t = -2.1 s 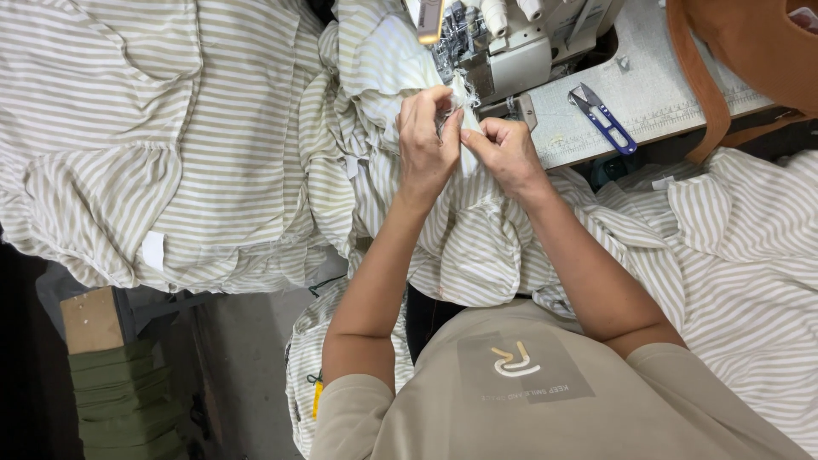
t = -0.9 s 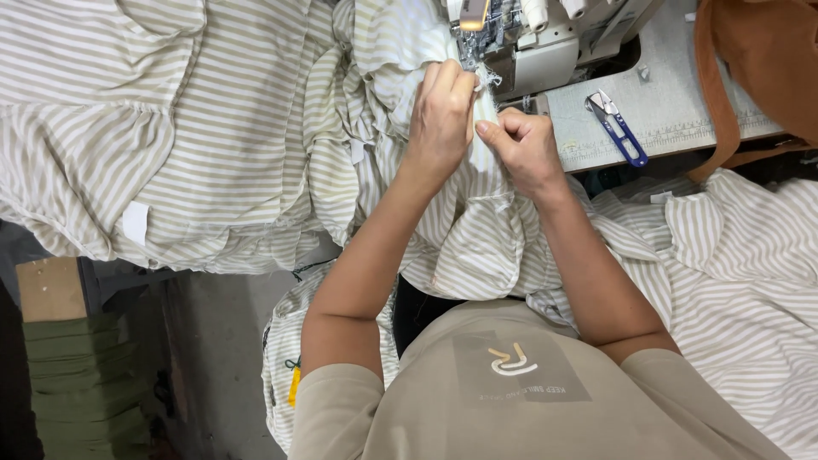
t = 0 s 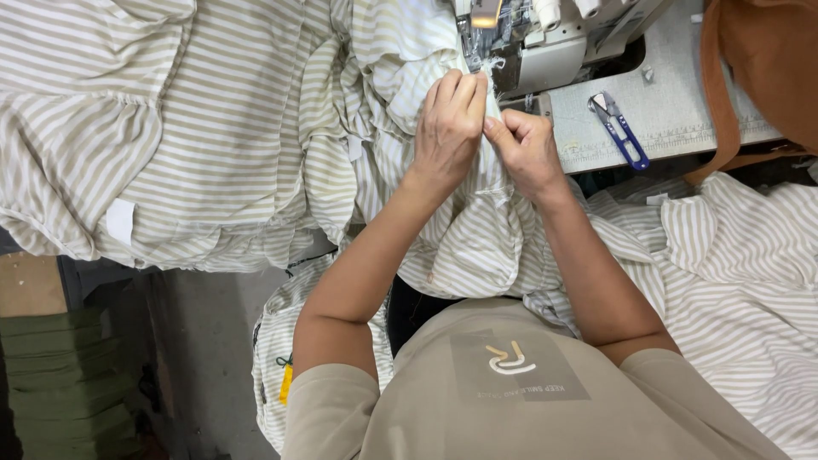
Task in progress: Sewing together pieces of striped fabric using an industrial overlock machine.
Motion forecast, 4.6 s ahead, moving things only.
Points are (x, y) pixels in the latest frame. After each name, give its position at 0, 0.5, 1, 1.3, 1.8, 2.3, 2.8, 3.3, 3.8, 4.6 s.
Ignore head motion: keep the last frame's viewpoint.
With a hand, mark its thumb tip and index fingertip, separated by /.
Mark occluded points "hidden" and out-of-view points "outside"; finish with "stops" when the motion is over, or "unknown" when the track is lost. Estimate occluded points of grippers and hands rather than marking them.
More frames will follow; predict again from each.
beige and white striped garment: (396, 134) (396, 134) (393, 130) (391, 132) (385, 130) (411, 128) (418, 128) (412, 123) (390, 138) (393, 147)
left hand: (478, 88)/(482, 73) (476, 86)/(479, 76) (478, 97)/(481, 75) (468, 90)/(478, 72) (464, 100)/(481, 75) (354, 166)/(358, 170) (379, 172)/(377, 177) (361, 69)/(357, 58) (474, 185)/(470, 183) (476, 175)/(476, 165)
right hand: (485, 119)/(513, 148) (483, 118)/(508, 146) (482, 118)/(509, 147) (480, 110)/(512, 139) (478, 109)/(509, 138) (480, 123)/(496, 152) (482, 172)/(510, 193) (464, 226)/(467, 227) (477, 216)/(481, 218) (487, 171)/(489, 163)

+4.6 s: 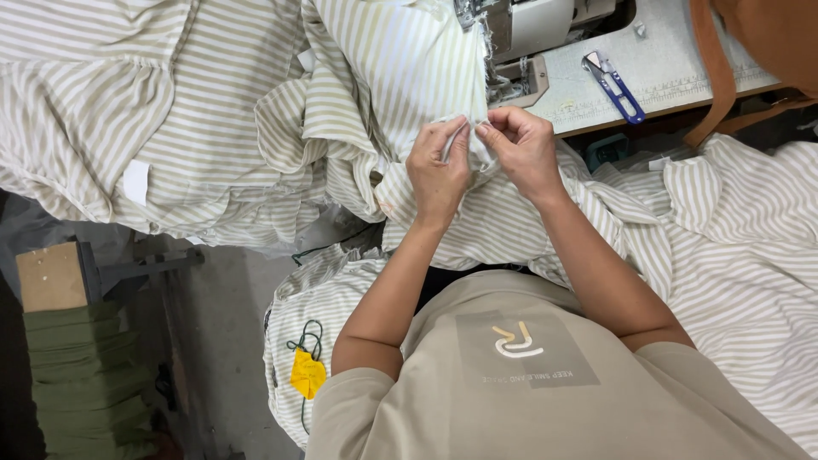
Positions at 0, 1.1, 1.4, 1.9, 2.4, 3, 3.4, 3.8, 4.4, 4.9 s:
beige and white striped garment: (387, 102) (383, 102) (383, 99) (387, 94) (384, 86) (371, 90) (364, 81) (372, 66) (377, 73) (374, 65)
left hand: (467, 125)/(468, 115) (471, 136)/(477, 119) (469, 138)/(477, 119) (469, 144)/(478, 119) (475, 156)/(481, 131) (464, 82)/(470, 55) (434, 24)/(444, 7) (465, 42)/(471, 43) (466, 65)/(476, 43) (470, 68)/(480, 38)
right hand: (479, 126)/(481, 117) (483, 129)/(474, 125) (482, 127)/(474, 123) (485, 128)/(475, 121) (484, 113)/(485, 118) (486, 122)/(489, 130) (477, 75)/(478, 83) (478, 41)/(475, 51) (494, 63)/(483, 66) (489, 72)/(482, 74)

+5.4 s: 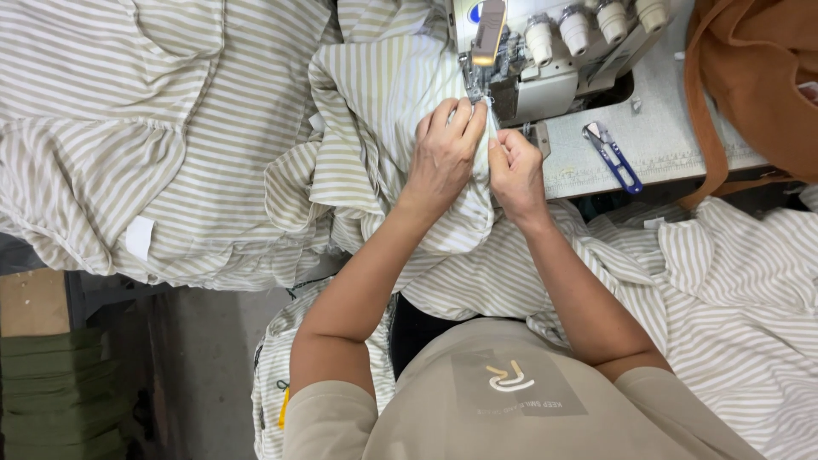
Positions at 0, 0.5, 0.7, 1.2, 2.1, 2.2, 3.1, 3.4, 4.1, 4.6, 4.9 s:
beige and white striped garment: (387, 134) (385, 133) (386, 121) (386, 118) (386, 137) (384, 137) (385, 136) (387, 140) (396, 149) stops
left hand: (475, 127)/(485, 103) (475, 128)/(487, 103) (461, 182)/(428, 139) (343, 134)/(343, 129) (453, 177)/(420, 161) (432, 168)/(403, 152) (460, 160)/(448, 155) (470, 174)/(483, 158) (482, 174)/(491, 174) (485, 178)/(496, 172) (486, 179)/(494, 179)
right hand: (497, 141)/(484, 144) (494, 144)/(483, 148) (498, 158)/(490, 160) (483, 162)/(484, 156) (494, 132)/(483, 118) (478, 135)/(470, 115) (486, 149)/(482, 156) (488, 152)/(507, 163) (500, 167)/(499, 158) (501, 170)/(498, 161) (503, 173)/(499, 160)

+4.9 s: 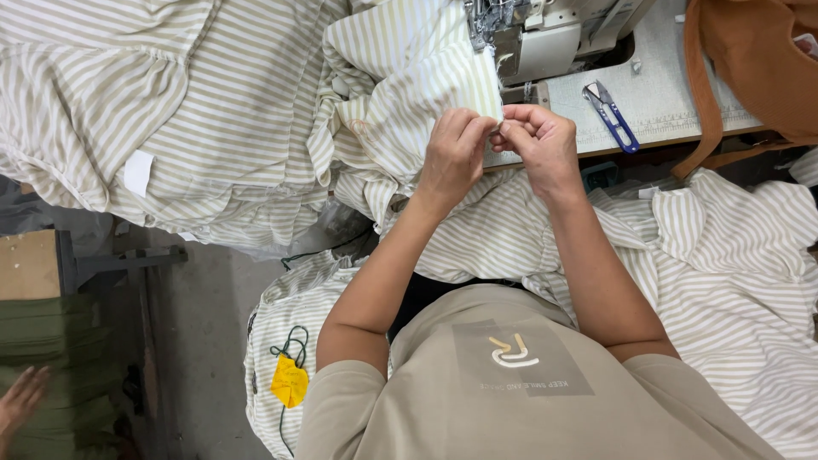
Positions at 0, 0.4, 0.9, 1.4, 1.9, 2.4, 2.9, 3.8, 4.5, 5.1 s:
beige and white striped garment: (399, 96) (398, 100) (397, 100) (402, 94) (406, 93) (395, 103) (390, 94) (387, 80) (380, 76) (377, 73)
left hand: (487, 127)/(495, 127) (479, 130)/(497, 124) (490, 134)/(494, 126) (487, 130)/(487, 129) (481, 122)/(485, 124) (487, 122)/(494, 131) (482, 98)/(482, 112) (476, 59)/(480, 61) (467, 54)/(471, 61) (462, 55)/(467, 65)
right hand: (504, 127)/(500, 113) (505, 127)/(501, 113) (503, 125)/(498, 114) (503, 115)/(492, 111) (487, 99)/(482, 108) (491, 102)/(488, 107) (498, 88)/(508, 115) (497, 66)/(489, 51) (495, 50)/(490, 55) (494, 46)/(488, 52)

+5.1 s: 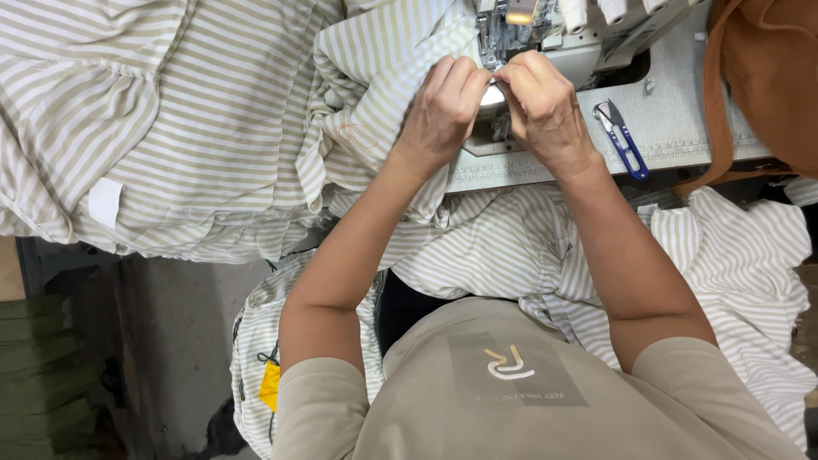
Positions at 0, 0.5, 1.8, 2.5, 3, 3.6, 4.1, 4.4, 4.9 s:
beige and white striped garment: (377, 96) (377, 90) (373, 88) (370, 85) stops
left hand: (473, 80)/(478, 90) (480, 72)/(473, 94) (481, 79)/(480, 83) (479, 67)/(475, 80) (474, 65)/(478, 76) stops
right hand: (509, 72)/(502, 78) (507, 69)/(498, 71) (523, 78)/(502, 68) (527, 81)/(500, 64) (527, 84)/(496, 64) (529, 88)/(497, 67) (529, 86)/(498, 63) (525, 87)/(501, 64) (523, 91)/(501, 66)

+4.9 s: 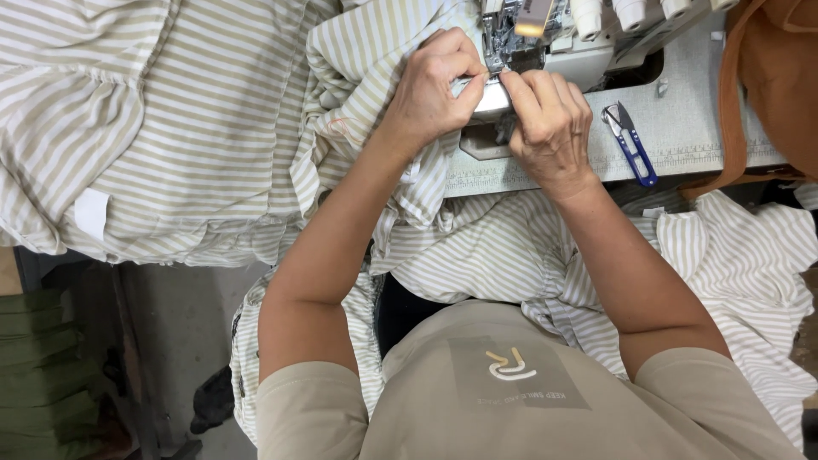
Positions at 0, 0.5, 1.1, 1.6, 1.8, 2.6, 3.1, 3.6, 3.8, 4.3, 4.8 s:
right hand: (529, 102)/(507, 75) (535, 111)/(505, 75) (531, 104)/(503, 73) (542, 113)/(510, 74) (540, 106)/(504, 72) (540, 104)/(514, 68) (544, 102)/(510, 65) (533, 102)/(498, 72) (535, 105)/(500, 73) (521, 109)/(495, 74) (532, 119)/(500, 75)

